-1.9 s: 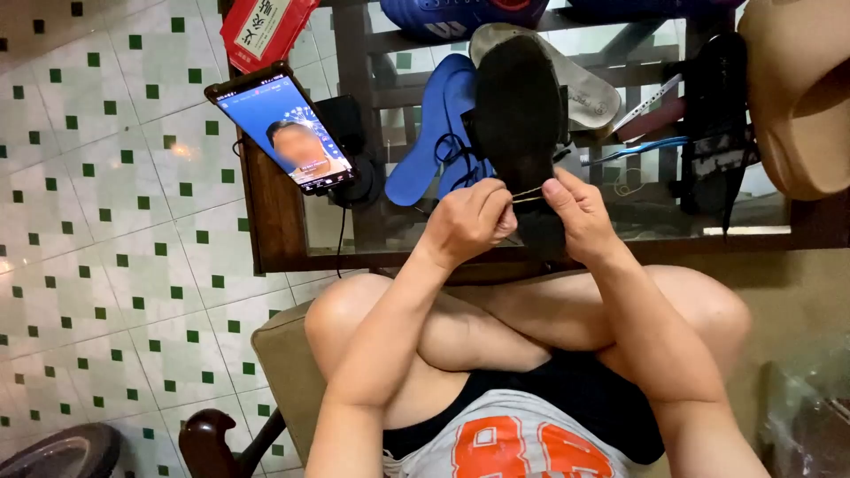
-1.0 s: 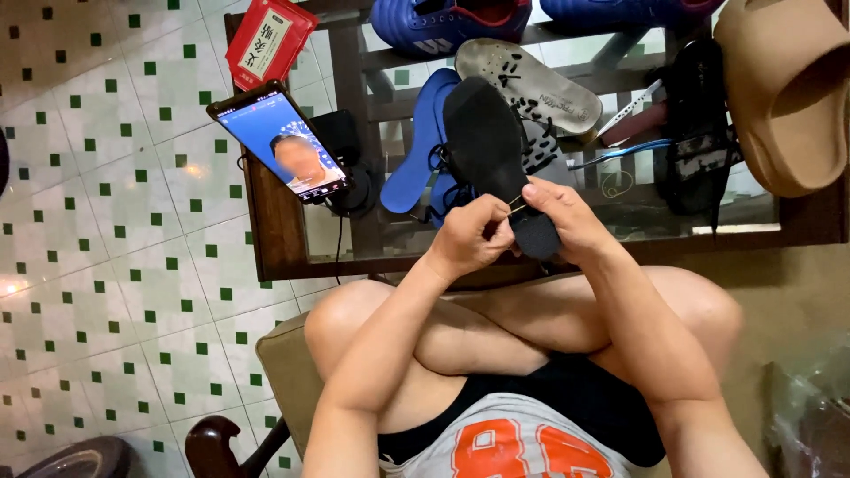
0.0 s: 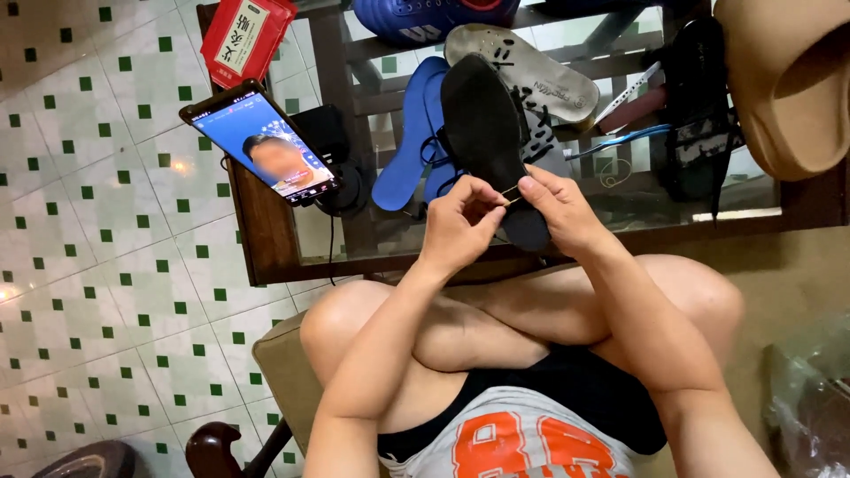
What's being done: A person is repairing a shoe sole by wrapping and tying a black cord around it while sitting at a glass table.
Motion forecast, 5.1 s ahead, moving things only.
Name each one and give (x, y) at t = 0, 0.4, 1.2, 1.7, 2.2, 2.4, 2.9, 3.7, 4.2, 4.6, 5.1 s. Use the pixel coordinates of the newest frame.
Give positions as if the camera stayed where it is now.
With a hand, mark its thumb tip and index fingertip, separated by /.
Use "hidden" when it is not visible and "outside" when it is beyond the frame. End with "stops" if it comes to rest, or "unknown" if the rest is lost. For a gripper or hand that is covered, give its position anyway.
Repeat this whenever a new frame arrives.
black slide sandal: (489, 149) (490, 143) (543, 107) (573, 90) (615, 78) (591, 89) (519, 126) (565, 102) (595, 87) (583, 96) (540, 148)
black shoelace: (434, 157) (434, 157) (474, 195) (444, 178) (447, 227) (497, 197) (483, 203) (412, 274) hidden hidden hidden
yellow rubber band: (510, 195) (500, 194) (538, 161) (560, 142) (595, 125) (579, 138) (525, 187) (558, 153) (581, 145) (582, 148) (560, 201)
left hand: (501, 211)/(497, 199) (480, 190)/(484, 209) (455, 211)/(457, 188) (348, 214)/(362, 220) (347, 281)/(358, 303) (438, 212)/(444, 212) (507, 203)/(490, 194) (108, 460)/(139, 364) unknown
right hand: (526, 179)/(509, 170) (518, 182)/(499, 172) (556, 146)/(541, 136) (581, 131)/(566, 125) (621, 112)/(603, 105) (604, 124)/(582, 116) (547, 172)/(526, 167) (580, 138)/(561, 128) (604, 125)/(588, 113) (601, 130)/(579, 124) (586, 176)/(544, 191)

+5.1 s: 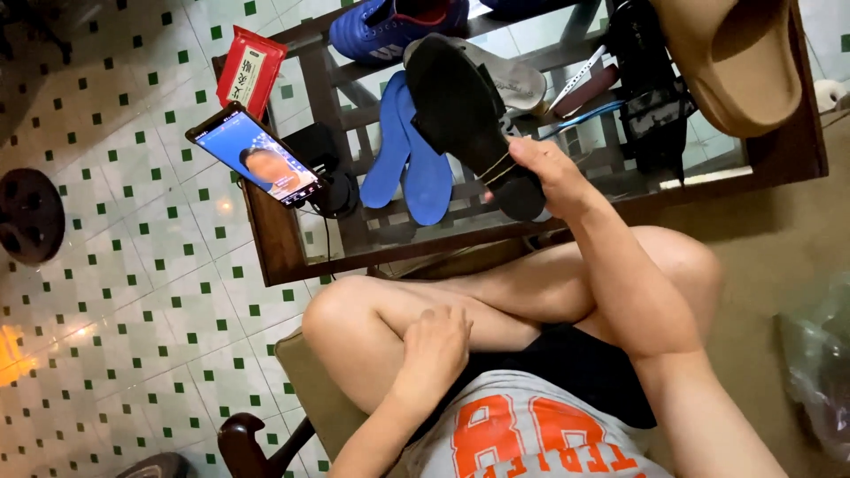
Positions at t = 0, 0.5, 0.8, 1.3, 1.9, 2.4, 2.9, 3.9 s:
black slide sandal: (470, 126) (452, 140) (444, 150) (446, 144) (439, 163) (429, 172) (432, 159) (432, 153)
yellow rubber band: (495, 170) (474, 189) (469, 184) (464, 176) (455, 187) (455, 205) (450, 202) (447, 200)
left hand: (469, 328)/(455, 328) (463, 217)/(454, 211) (463, 188)/(456, 203) (457, 184)/(455, 195) (468, 183)/(465, 187) (459, 175)/(455, 169) (441, 175)/(440, 186) (446, 166)/(447, 172)
right hand: (509, 144)/(484, 164) (484, 174)/(465, 180) (471, 179)/(451, 165) (455, 170)/(454, 167) (452, 195)/(463, 181) (457, 197)/(464, 193) (438, 191)/(447, 188) (449, 192)/(460, 188)

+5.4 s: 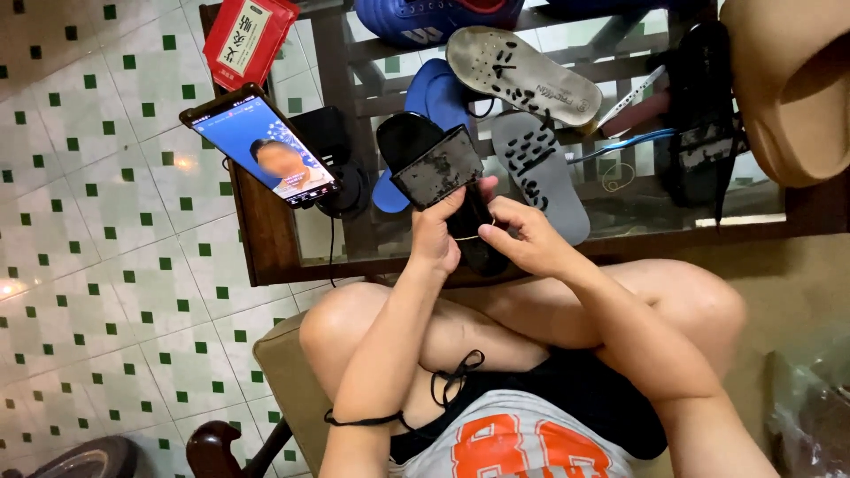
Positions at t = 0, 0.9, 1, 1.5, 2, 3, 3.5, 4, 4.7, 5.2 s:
black slide sandal: (441, 183) (437, 179) (434, 177) (479, 189) (513, 216) (516, 238) (519, 242) (491, 211) (510, 219) (510, 193)
yellow rubber band: (466, 238) (467, 221) (463, 220) (494, 238) (491, 268) hidden hidden (491, 259) (503, 268) hidden
yellow rubber band: (616, 177) (610, 170) (609, 169) (605, 166) (619, 168) (547, 213) (533, 234) (519, 187) (532, 198) (520, 163)
left hand: (465, 185)/(467, 174) (458, 188)/(467, 189) (455, 192)/(462, 189) (496, 202)/(498, 196) (508, 215)/(496, 207) (495, 246)/(545, 230) (498, 237)/(510, 227) (483, 205)/(467, 184) (504, 216)/(488, 184) (493, 207)/(492, 186)
right hand: (485, 226)/(493, 237) (560, 187)/(564, 192) (614, 185)/(620, 187) (596, 182)/(600, 181) (630, 160)/(629, 165) (540, 236)/(536, 196) (562, 244)/(562, 233) (611, 190)/(577, 186) (594, 219)/(577, 207) (595, 156)/(562, 133)

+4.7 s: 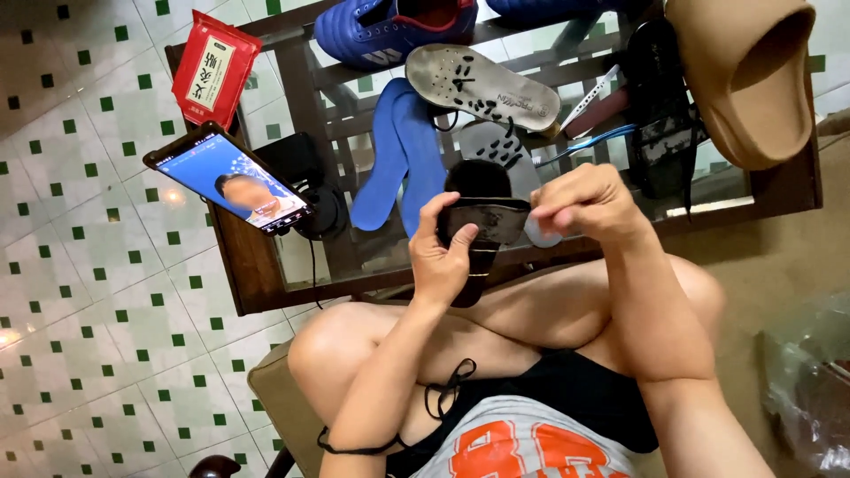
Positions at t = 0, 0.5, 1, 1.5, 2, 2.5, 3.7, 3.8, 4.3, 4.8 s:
black slide sandal: (478, 226) (474, 201) (504, 224) (504, 245) (510, 253) (493, 218) (475, 213) stops
yellow rubber band: (491, 204) (478, 172) (520, 210) (520, 231) hidden hidden (475, 199) stops
left hand: (473, 223)/(453, 194) (460, 216)/(456, 196) (474, 239)/(513, 228) (481, 250)/(522, 243) (491, 254)/(517, 235) (484, 233)/(476, 192) (464, 218)/(437, 183) (463, 217)/(435, 182) (466, 219)/(444, 183) (467, 219)/(442, 179)
right hand: (553, 219)/(536, 210) (551, 158)/(520, 139) (526, 227)/(527, 211) (531, 235)/(526, 233) (524, 245)/(526, 241) (500, 214)/(502, 192) (511, 186)/(497, 178) (508, 189)/(499, 189) (509, 208)/(503, 206) (513, 187)/(507, 194)

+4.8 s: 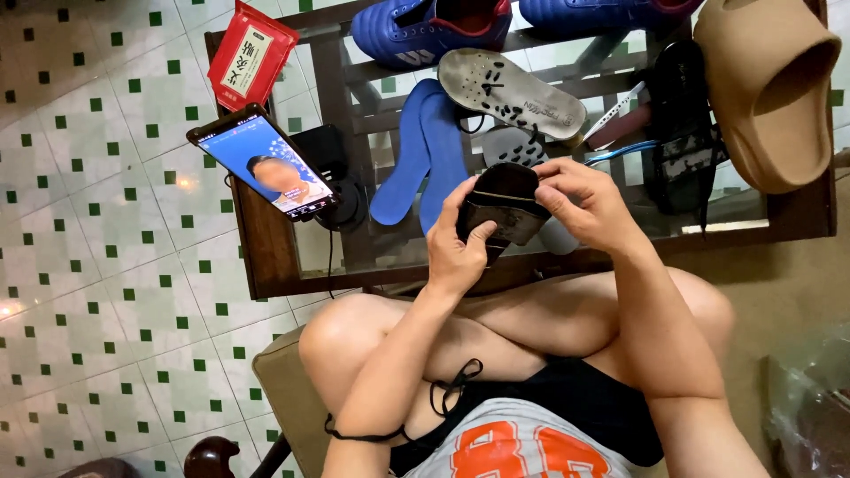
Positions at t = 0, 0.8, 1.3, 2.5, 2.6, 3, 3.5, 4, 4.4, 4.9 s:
black slide sandal: (502, 215) (450, 202) (451, 171) (437, 166) stops
black shoelace: (452, 390) (452, 390) (452, 390) (456, 374) (438, 416) (548, 416) (549, 442) (540, 302) (618, 224) (592, 193)
yellow rubber band: hidden (475, 243) (477, 212) (460, 201) stops
yellow rubber band: (502, 197) (428, 165) (432, 134) (419, 133) stops
left hand: (490, 218)/(470, 177) (445, 196)/(410, 185) (468, 202)/(422, 178) (500, 310)/(504, 277) (516, 392)/(531, 350) (390, 444)/(400, 450) outside (336, 390)/(344, 385) (473, 218)/(481, 225) (462, 198)/(460, 197)
right hand: (539, 190)/(532, 197) (490, 234)/(480, 224) (487, 216)/(476, 206) (536, 333)/(527, 325) (566, 325)/(553, 320) (841, 358)/(820, 338) outside (798, 186)/(810, 127) (487, 228)/(476, 225) (494, 203)/(493, 203)

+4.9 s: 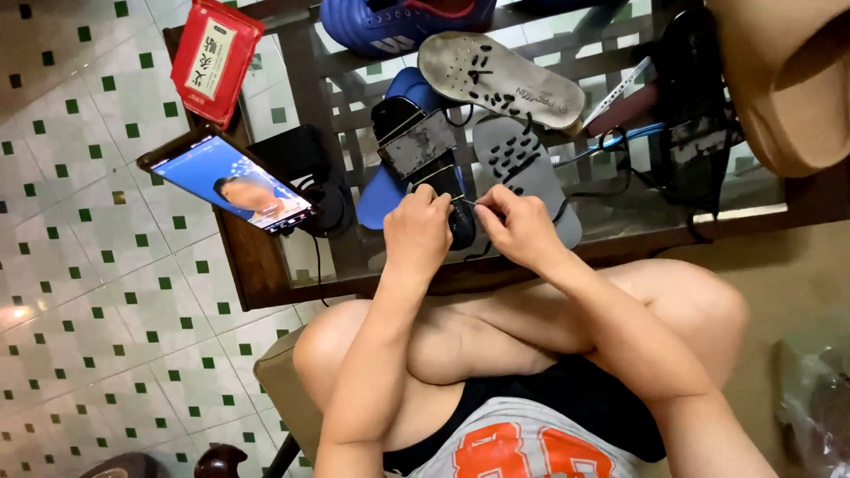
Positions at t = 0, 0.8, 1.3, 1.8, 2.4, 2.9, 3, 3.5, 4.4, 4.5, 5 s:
black shoelace: (584, 193) (572, 204) stops
left hand: (448, 207)/(445, 205) (448, 216)/(438, 221) (454, 225)/(441, 226) (455, 217)/(443, 222) (455, 219)/(445, 219) (459, 217)/(446, 218) (459, 216)/(446, 217) (458, 218)/(445, 218) (468, 247)/(456, 255) (468, 245)/(457, 253) (461, 222)/(449, 238)
right hand: (481, 209)/(481, 208) (468, 219)/(471, 222) (467, 212)/(461, 216) (461, 201)/(459, 200) (454, 204)/(463, 204) (460, 184)/(462, 188) (466, 181)/(466, 185) (478, 203)/(478, 198) (471, 208)/(469, 204) (472, 210)/(470, 206) (473, 216)/(478, 220)

